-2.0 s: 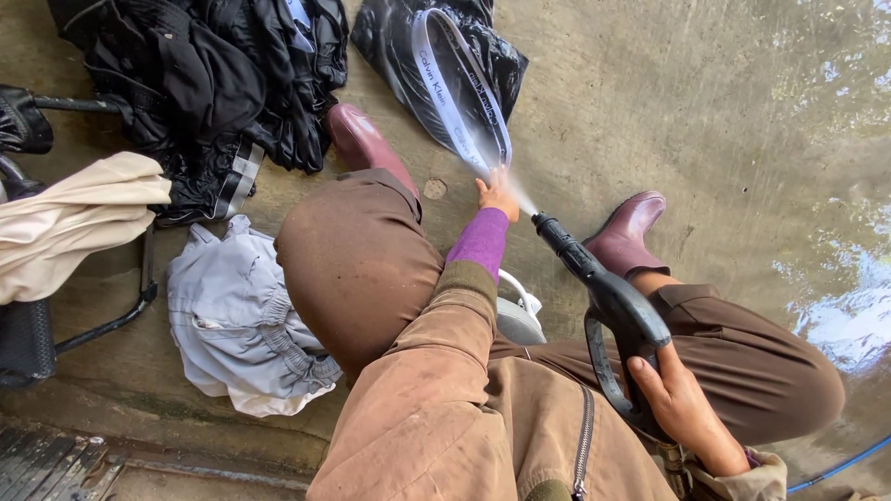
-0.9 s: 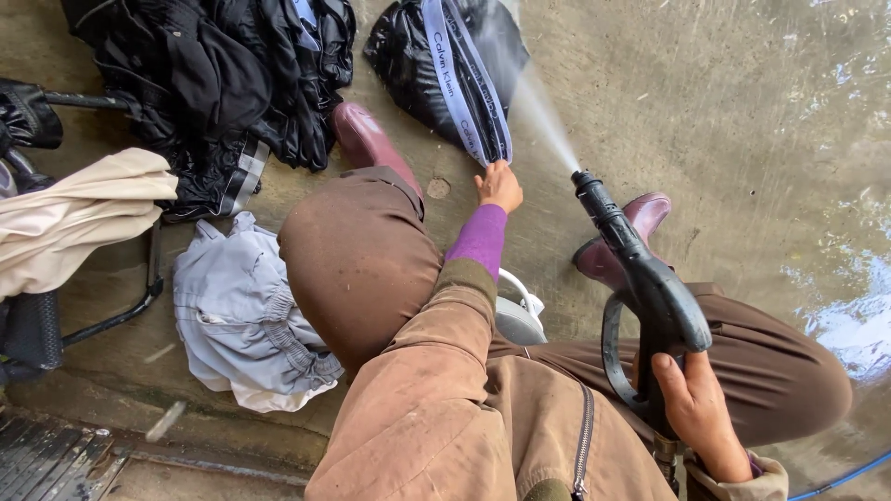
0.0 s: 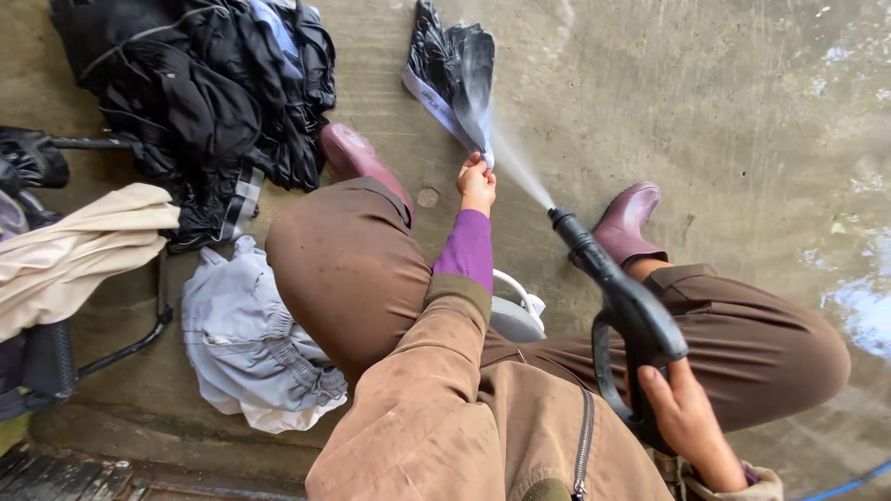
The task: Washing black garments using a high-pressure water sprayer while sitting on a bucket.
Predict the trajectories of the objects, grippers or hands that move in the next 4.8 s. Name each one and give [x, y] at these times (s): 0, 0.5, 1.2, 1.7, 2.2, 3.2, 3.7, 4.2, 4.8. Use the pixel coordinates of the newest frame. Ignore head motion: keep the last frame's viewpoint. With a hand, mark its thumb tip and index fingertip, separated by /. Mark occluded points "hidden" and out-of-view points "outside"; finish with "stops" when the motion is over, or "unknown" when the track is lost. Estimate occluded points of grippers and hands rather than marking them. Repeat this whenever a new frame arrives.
black pressure washer spray gun: [629, 306] [632, 289] [619, 287] [597, 289] [587, 287] [620, 276] [630, 282] [637, 293] [662, 304]
left hand: [486, 162]/[476, 151] [486, 180]/[483, 168] [484, 184]/[490, 175] [486, 187]/[491, 179] [493, 180]/[494, 177] [493, 190]/[498, 187] [499, 187]/[498, 181] [491, 183]/[494, 177] [487, 149]/[488, 158]
right hand: [648, 370]/[655, 345] [647, 359]/[657, 334] [636, 353]/[645, 336] [616, 347]/[619, 338] [607, 344]/[610, 333] [633, 337]/[642, 317] [642, 344]/[650, 329] [650, 356]/[660, 338] [675, 371]/[687, 347]

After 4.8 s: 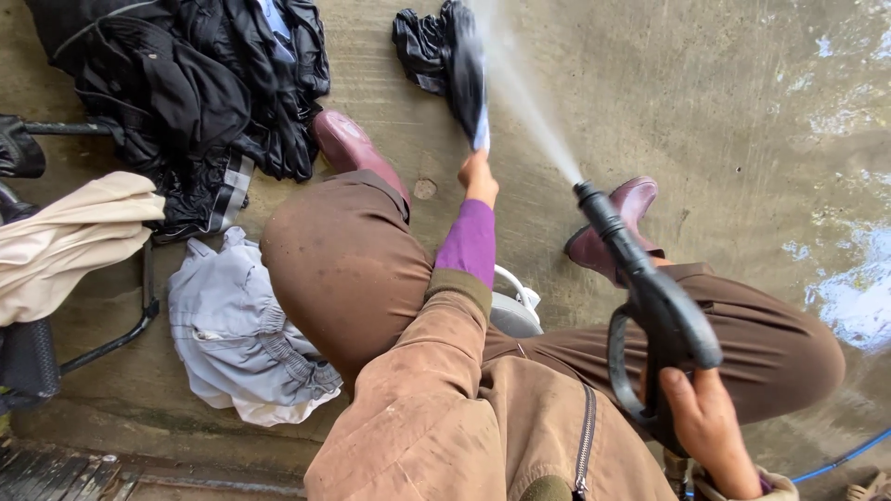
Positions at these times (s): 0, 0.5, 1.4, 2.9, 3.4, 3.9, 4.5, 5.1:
black pressure washer spray gun: [660, 306] [624, 303] [603, 284] [617, 286] [594, 261] [556, 246] [545, 231] [550, 233]
black underwear with pale blue waistband: [452, 67] [448, 77] [440, 90] [415, 84] [261, 12] outside outside outside
black underwear with pale blue waistband: [278, 28] [278, 28] [278, 28] [278, 28] [278, 28] [278, 28] [260, 3] outside
left hand: [484, 143]/[484, 152] [490, 163]/[487, 164] [489, 181]/[486, 179] [474, 171]/[464, 171] outside outside outside outside
right hand: [672, 374]/[683, 349] [640, 365]/[647, 343] [620, 342]/[623, 340] [629, 348]/[632, 317] [602, 305]/[599, 278] [566, 287]/[574, 267] [554, 263]/[555, 272] [556, 266]/[554, 269]

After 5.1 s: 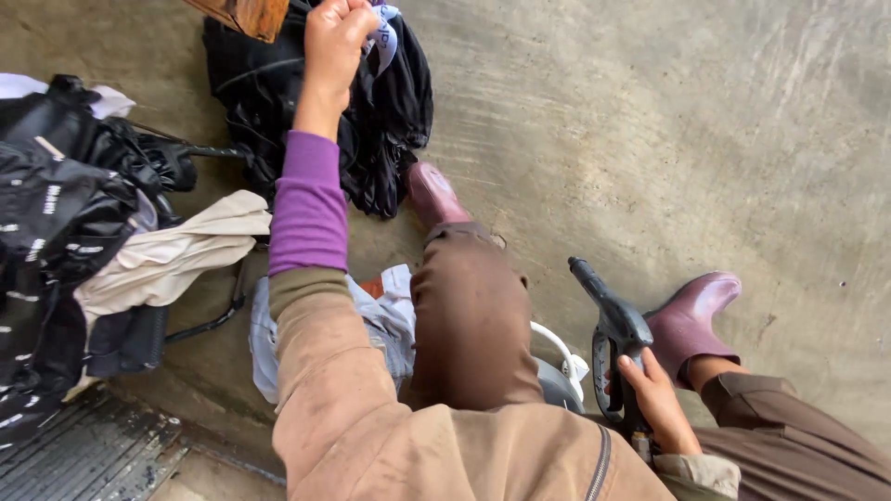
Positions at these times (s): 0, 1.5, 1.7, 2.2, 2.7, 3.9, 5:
black pressure washer spray gun: [620, 323] [660, 343] [677, 339] [653, 347] [655, 346] [690, 345] [677, 361]
black underwear with pale blue waistband: [390, 63] [540, 102] [540, 108] [538, 114] [528, 112] [530, 111] [520, 110]
left hand: [375, 26]/[364, 34] [561, 238]/[569, 212] [562, 242]/[565, 220] [565, 248]/[561, 220] [567, 245]/[563, 227] [568, 237]/[560, 215] [568, 239]/[562, 214]
right hand: [621, 358]/[618, 360] [668, 403]/[674, 373] [684, 413]/[697, 381] [666, 410]/[665, 384] [669, 413]/[672, 385] [698, 417]/[700, 402] [689, 436]/[691, 423]

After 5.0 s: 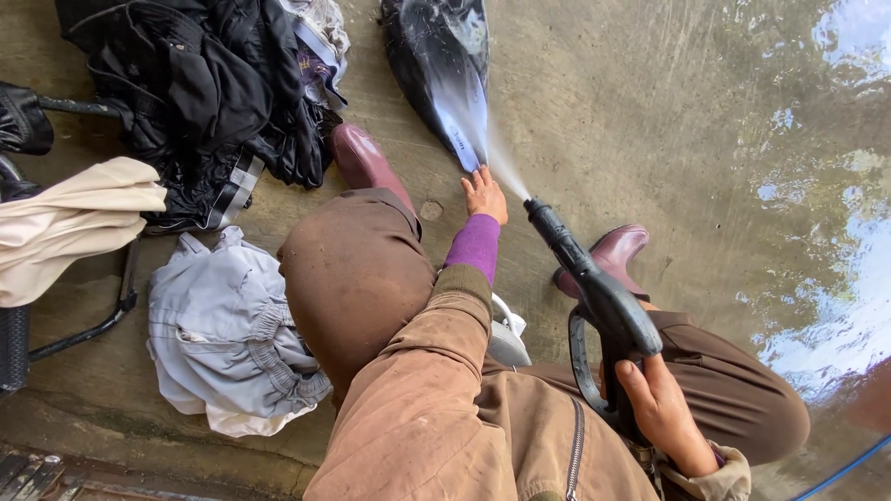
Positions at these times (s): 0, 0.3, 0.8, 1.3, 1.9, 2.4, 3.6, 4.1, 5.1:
black pressure washer spray gun: [610, 301] [601, 306] [625, 311] [626, 311] [634, 304] [641, 320] [604, 311] [601, 319] [624, 310]
black underwear with pale blue waistband: [443, 72] [442, 75] [443, 75] [445, 75] [442, 78] [440, 70] [456, 145] [462, 143] [457, 176]
left hand: [498, 203]/[490, 180] [506, 216]/[492, 178] [496, 201]/[489, 177] [496, 203]/[489, 180] [502, 196]/[486, 173] [513, 218]/[488, 192] [495, 214]/[492, 177] [482, 199]/[491, 177] [484, 190]/[486, 190]
right hand: [626, 364]/[624, 354] [616, 361]/[619, 333] [639, 367]/[640, 347] [637, 364]/[639, 341] [644, 368]/[645, 342] [649, 383]/[649, 352] [622, 375]/[616, 354] [616, 377]/[616, 351] [638, 362]/[635, 342]

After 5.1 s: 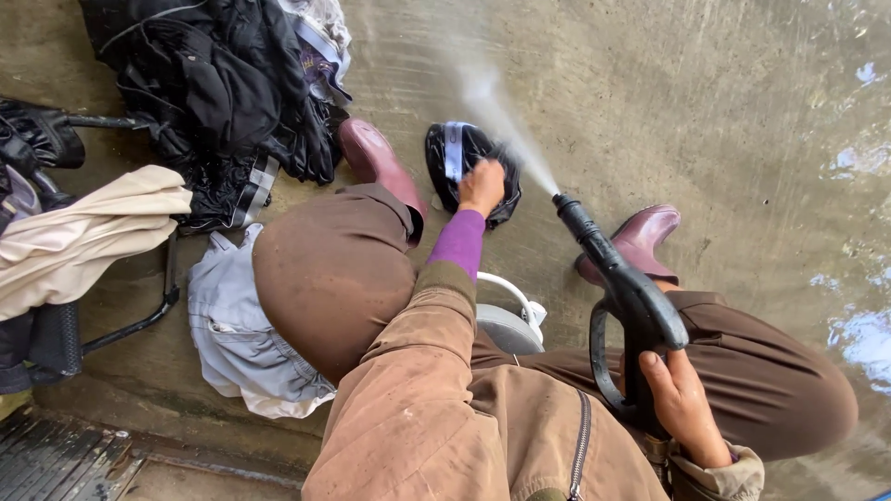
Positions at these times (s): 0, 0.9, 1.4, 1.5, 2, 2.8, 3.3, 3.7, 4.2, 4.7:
black pressure washer spray gun: [638, 298] [701, 303] [613, 295] [612, 286] [611, 283] [622, 278] [633, 277] [622, 279] [645, 291] [646, 280]
black underwear with pale blue waistband: [466, 164] [508, 1] [468, 62] [466, 65] [467, 58] [469, 60] [472, 67] [464, 71] [487, 60] [490, 77]
left hand: [494, 177]/[497, 176] [522, 56]/[519, 46] [497, 171]/[504, 163] [495, 173]/[504, 164] [501, 178]/[502, 163] [507, 187]/[504, 173] [506, 195]/[508, 182] [489, 177]/[482, 169] [523, 173]/[532, 168] [503, 179]/[507, 174]
right hand: [650, 354]/[651, 332] [699, 372]/[663, 368] [626, 353]/[628, 329] [627, 352]/[626, 342] [623, 343]/[625, 337] [627, 334]/[627, 332] [634, 334]/[630, 341] [628, 336]/[622, 351] [652, 347]/[645, 357] [645, 337]/[630, 331]

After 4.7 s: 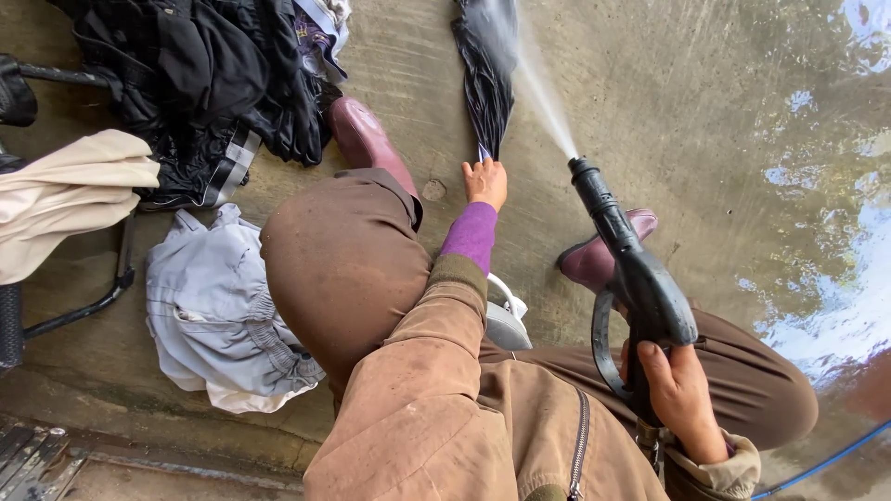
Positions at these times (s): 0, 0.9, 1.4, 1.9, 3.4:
black pressure washer spray gun: [647, 284] [614, 280] [610, 278] [623, 283] [580, 275]
black underwear with pale blue waistband: [487, 70] [481, 66] [480, 67] [486, 63] [410, 34]
left hand: [493, 175]/[496, 169] [496, 184]/[496, 176] [495, 185]/[496, 178] [491, 191]/[492, 180] [441, 108]/[447, 110]
right hand: [645, 339]/[628, 332] [619, 335]/[610, 346] [615, 330]/[608, 344] [627, 334]/[622, 341] [589, 321]/[586, 316]

